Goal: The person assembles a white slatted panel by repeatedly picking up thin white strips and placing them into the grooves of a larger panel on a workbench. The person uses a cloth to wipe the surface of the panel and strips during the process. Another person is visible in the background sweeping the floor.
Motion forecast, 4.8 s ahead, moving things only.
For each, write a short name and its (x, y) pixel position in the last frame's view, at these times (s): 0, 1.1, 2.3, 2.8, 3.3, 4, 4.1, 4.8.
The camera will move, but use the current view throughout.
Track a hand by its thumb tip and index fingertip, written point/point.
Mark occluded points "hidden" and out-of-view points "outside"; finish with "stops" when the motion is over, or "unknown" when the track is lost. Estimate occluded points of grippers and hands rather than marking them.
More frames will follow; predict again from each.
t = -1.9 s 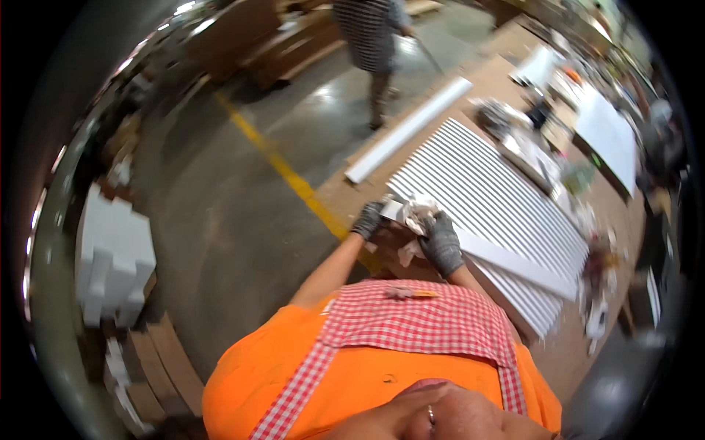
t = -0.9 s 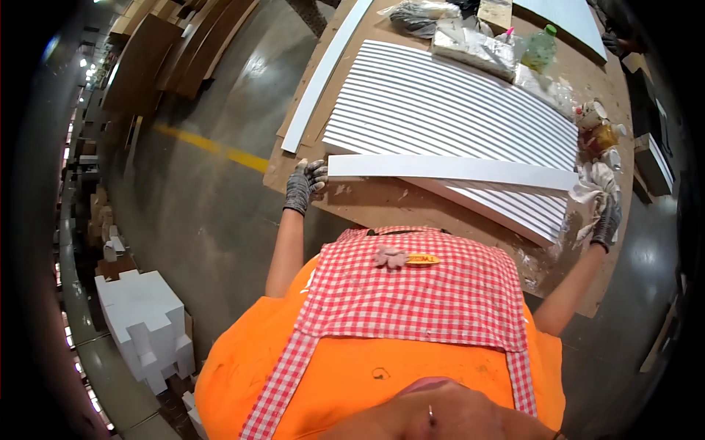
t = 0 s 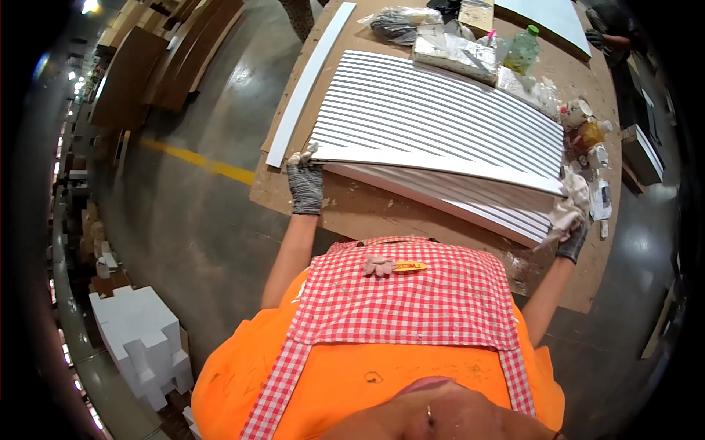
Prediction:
long white strip: (441, 164) (439, 182) stops
crumpled white cloth: (568, 203) (517, 184) (562, 229) stops
left hand: (285, 166)/(294, 162) (369, 164)/(356, 141) (349, 151)/(346, 132) (346, 153)/(347, 136) (347, 151)/(348, 134) (344, 153)/(348, 134) (344, 152)/(348, 134) (348, 155)/(353, 139)
right hand: (569, 201)/(564, 197) (505, 185)/(511, 174) (582, 155)/(589, 155) (586, 145)/(589, 147) (591, 145)/(591, 147) (598, 166)/(598, 165) (600, 166)/(600, 165) (599, 172)/(595, 173)

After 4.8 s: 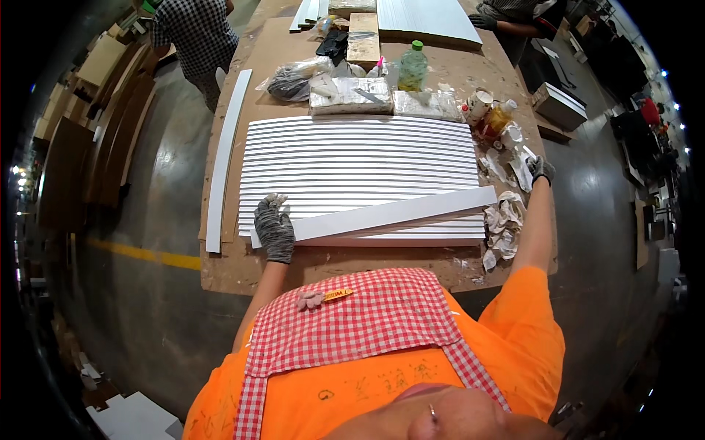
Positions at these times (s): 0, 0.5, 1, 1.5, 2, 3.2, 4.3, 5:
small white scraper: (530, 155) (521, 145) (524, 148) (525, 153) (519, 152) (495, 188) stops
right hand: (539, 154)/(534, 156) (523, 147)/(526, 147) (528, 152)/(530, 152) (530, 156)/(532, 157) (529, 155)/(526, 158) (506, 198)/(504, 198) stops

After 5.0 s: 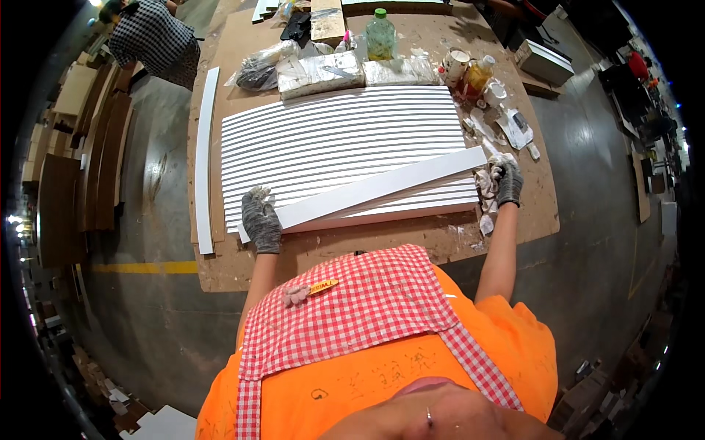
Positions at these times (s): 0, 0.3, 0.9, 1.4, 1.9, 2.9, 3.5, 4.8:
crumpled white cloth: (487, 196) (487, 196) (487, 196) (500, 177) (496, 148) (488, 170) (488, 171) (436, 200)
small white scraper: (489, 150) (514, 114) hidden hidden hidden hidden hidden hidden
right hand: (501, 159)/(500, 157) (523, 117)/(523, 118) (494, 87)/(498, 87) (491, 175)/(508, 171) (496, 147)/(498, 140) (487, 144)/(488, 142) (493, 144)/(492, 142) (427, 166)/(428, 159)

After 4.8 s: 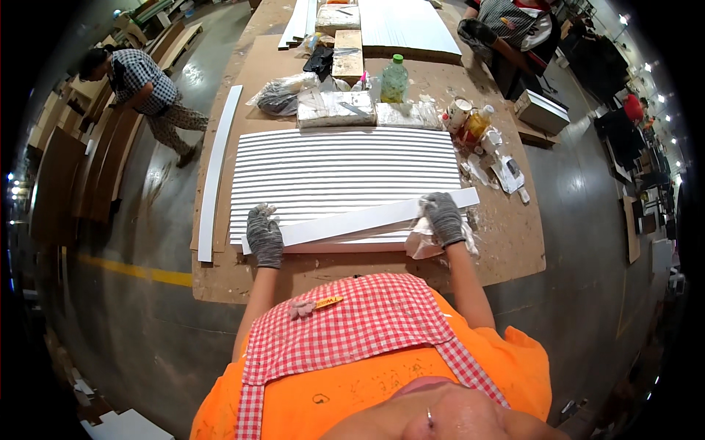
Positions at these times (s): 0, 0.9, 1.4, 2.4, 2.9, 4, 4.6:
crumpled white cloth: (432, 233) (460, 234) (460, 234) (460, 234) (470, 236) (474, 236) (476, 237)
left hand: (269, 222)/(273, 209) (250, 243)/(236, 241) (244, 234)/(238, 236) (250, 260)/(246, 252) (253, 242)/(245, 234) (302, 240)/(281, 210) (327, 248)/(326, 218)
right hand: (425, 204)/(427, 198) (478, 195)/(483, 195) (473, 189)/(479, 186) (484, 215)/(493, 209) (485, 219)/(486, 218) (470, 218)/(486, 211) (470, 218)/(485, 213)

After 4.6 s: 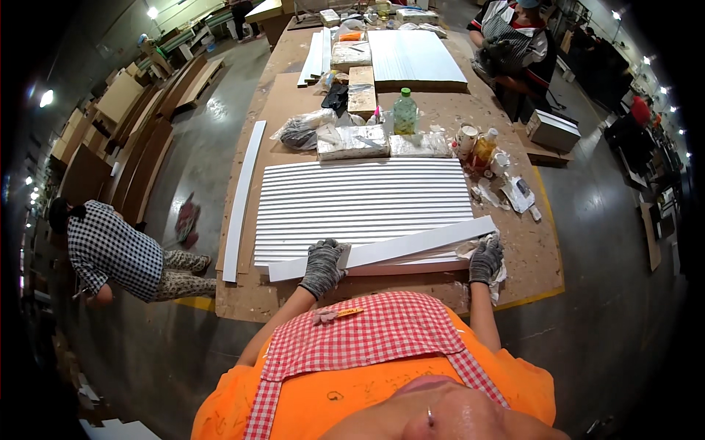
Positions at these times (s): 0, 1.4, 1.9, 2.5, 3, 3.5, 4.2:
long white strip: (386, 249) (235, 199) (236, 192) (243, 193) (242, 189) (238, 201) (238, 201)
left hand: (345, 272)/(344, 244) (245, 251)/(224, 237) (240, 217)/(229, 209) (245, 216)/(233, 210) (243, 229)/(222, 225) (265, 257)/(249, 254) (270, 262)/(256, 259)
right hand: (483, 239)/(498, 234) (490, 241)/(500, 241) (489, 244)/(498, 244) (492, 246)/(502, 246) (491, 245)/(499, 245) (486, 239)/(492, 239) (489, 241)/(478, 236)

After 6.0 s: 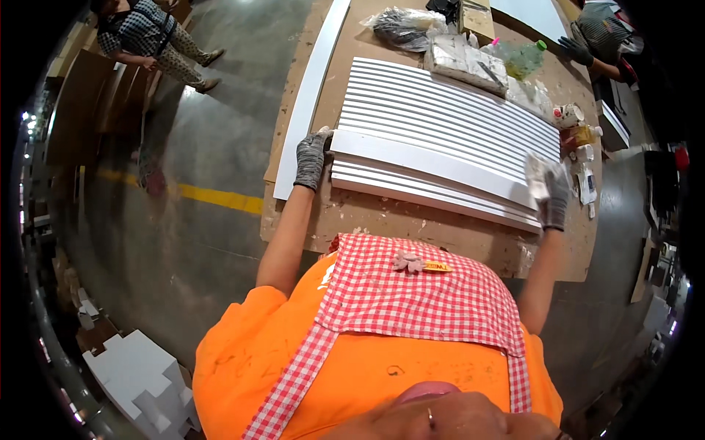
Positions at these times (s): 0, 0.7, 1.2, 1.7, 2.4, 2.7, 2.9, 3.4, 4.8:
long white strip: (438, 164) (457, 171) (453, 169) (444, 166) (454, 171) (457, 170) (457, 169) (464, 170) (456, 170)
crumpled white cloth: (540, 181) (378, 141) (556, 215) (549, 212) (373, 144) (370, 152) (338, 163) (396, 157) (525, 209)
left hand: (327, 127)/(334, 133) (328, 136)/(333, 132) (330, 132)/(332, 130) (326, 139)/(333, 141) (316, 138)/(329, 141) (310, 134)/(327, 137) (321, 134)/(332, 137) (337, 126)/(326, 127) (331, 124)/(326, 128)
right hand: (547, 172)/(550, 168) (355, 152)/(353, 140) (557, 207)/(558, 208) (542, 198)/(548, 198) (340, 153)/(329, 142) (337, 171)/(332, 156) (339, 165)/(341, 157) (372, 155)/(376, 144) (513, 202)/(526, 198)

